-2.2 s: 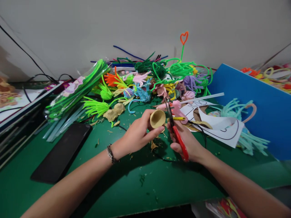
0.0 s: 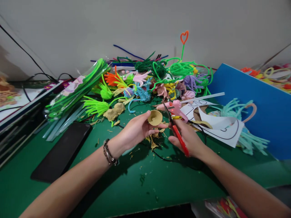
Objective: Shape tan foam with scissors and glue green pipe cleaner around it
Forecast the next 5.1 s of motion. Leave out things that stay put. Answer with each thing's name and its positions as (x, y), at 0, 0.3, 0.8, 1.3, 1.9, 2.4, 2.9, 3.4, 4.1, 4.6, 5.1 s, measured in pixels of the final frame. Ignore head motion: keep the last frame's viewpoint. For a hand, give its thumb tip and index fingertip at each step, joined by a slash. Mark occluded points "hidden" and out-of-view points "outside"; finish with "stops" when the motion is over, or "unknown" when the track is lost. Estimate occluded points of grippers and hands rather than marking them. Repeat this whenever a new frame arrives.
small tan cup-shaped piece: (155, 118) (153, 118) (157, 118) (160, 119) (159, 120) (158, 119) (160, 122) (148, 113) (153, 111) (152, 110) (154, 112)
left hand: (151, 113)/(161, 117) (150, 110)/(156, 113) (156, 113)/(155, 113) (161, 115)/(157, 116) (154, 114)/(157, 116) (154, 112)/(157, 116) (156, 113)/(157, 118) (143, 105)/(146, 111) (149, 105)/(153, 107) (148, 106)/(153, 108) (150, 110)/(155, 110)
right hand: (165, 136)/(170, 130) (165, 140)/(170, 134) (165, 140)/(170, 132) (167, 141)/(171, 132) (167, 132)/(177, 135) (166, 139)/(176, 133) (166, 135)/(179, 135) (167, 127)/(180, 131) (166, 129)/(177, 131) (163, 136)/(170, 131) (165, 131)/(176, 134)

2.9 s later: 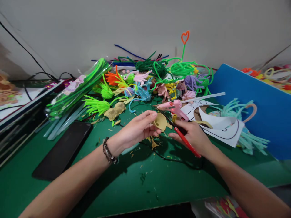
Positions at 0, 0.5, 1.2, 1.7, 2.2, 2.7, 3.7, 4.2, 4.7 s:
small tan cup-shaped piece: (161, 122) (149, 112) (154, 110) (153, 109) (155, 112) (157, 115) stops
red and yellow handled scissors: (177, 130) (177, 122) (176, 124) (174, 127) stops
left hand: (157, 113)/(158, 118) (144, 104)/(147, 111) (150, 105)/(154, 107) (148, 105)/(154, 108) (151, 109)/(156, 109) (156, 113)/(159, 113) (154, 113)/(161, 114) (157, 115)/(161, 116) (154, 113)/(161, 114)
right hand: (166, 134)/(180, 134) (168, 126)/(181, 130) (166, 129)/(177, 131) (163, 135)/(171, 131) (166, 130)/(177, 134) (166, 131)/(176, 132) (165, 132)/(173, 130) (166, 131)/(174, 130) (165, 128)/(176, 131)

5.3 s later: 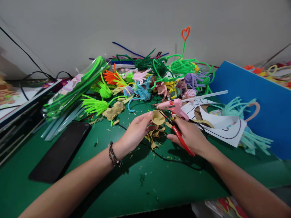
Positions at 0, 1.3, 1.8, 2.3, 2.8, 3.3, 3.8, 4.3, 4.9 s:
left hand: (153, 113)/(163, 114) (157, 119)/(159, 123) (162, 121)/(166, 122) (157, 117)/(159, 124) (158, 119)/(166, 121) (158, 118)/(165, 122) (159, 118)/(161, 126) (155, 112)/(153, 127) (155, 116)/(154, 131)
right hand: (163, 133)/(171, 128) (165, 130)/(173, 131) (164, 132)/(171, 129) (165, 131)/(175, 133) (162, 136)/(172, 131) (162, 136)/(173, 130) (164, 132)/(175, 133) (165, 138)/(171, 130) (163, 139)/(172, 135)

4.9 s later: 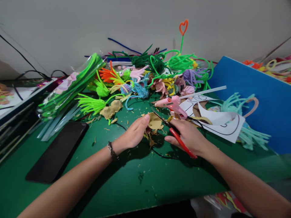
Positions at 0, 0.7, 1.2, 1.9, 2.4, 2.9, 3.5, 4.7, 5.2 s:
small tan cup-shaped piece: (154, 121) (151, 120) (153, 125) (152, 125) (151, 127) (145, 130) (137, 134) stops
red and yellow handled scissors: (173, 130) (173, 129) (172, 131) (172, 132) (175, 133) (170, 133) (169, 135) (169, 142) (169, 142)
black smartphone: (58, 151) (58, 151) (58, 151) (58, 151) (58, 151) (58, 151) (67, 138) (55, 154) (57, 154)
left hand: (152, 114)/(152, 129) (151, 113)/(150, 128) (164, 137)/(158, 133) (163, 134)/(159, 133) (165, 138)/(157, 134) (151, 134)/(147, 131) (77, 141)/(64, 131) (42, 169)/(37, 147) (44, 170)/(37, 146)
right hand: (160, 136)/(171, 133) (162, 132)/(174, 135) (159, 140)/(168, 130) (160, 138)/(172, 134) (162, 133)/(177, 135) (166, 127)/(171, 129) (164, 130)/(167, 131) (166, 136)/(166, 132) (166, 136)/(166, 132)

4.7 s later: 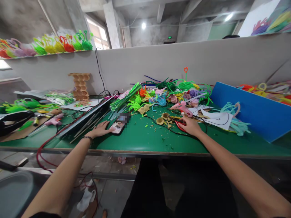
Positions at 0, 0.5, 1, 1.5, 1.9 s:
left hand: (115, 128)/(108, 122) (115, 129)/(108, 122) (111, 131)/(105, 123) (105, 138)/(106, 132) (105, 138)/(107, 133)

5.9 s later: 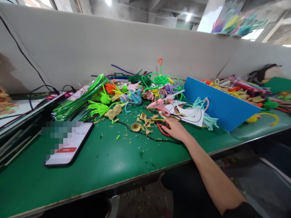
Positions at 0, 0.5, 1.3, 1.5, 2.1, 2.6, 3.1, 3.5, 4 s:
small tan cup-shaped piece: (135, 127) (135, 127) (132, 122) (121, 122) (122, 131) (128, 136) stops
pink hot glue gun: (158, 105) (158, 105) (167, 95) (166, 98) (161, 109) (154, 116) stops
right hand: (162, 126)/(162, 125) (166, 117)/(168, 116) (168, 106)/(167, 100) (166, 107)/(166, 103) (151, 124)/(161, 120) (152, 126)/(161, 127) stops

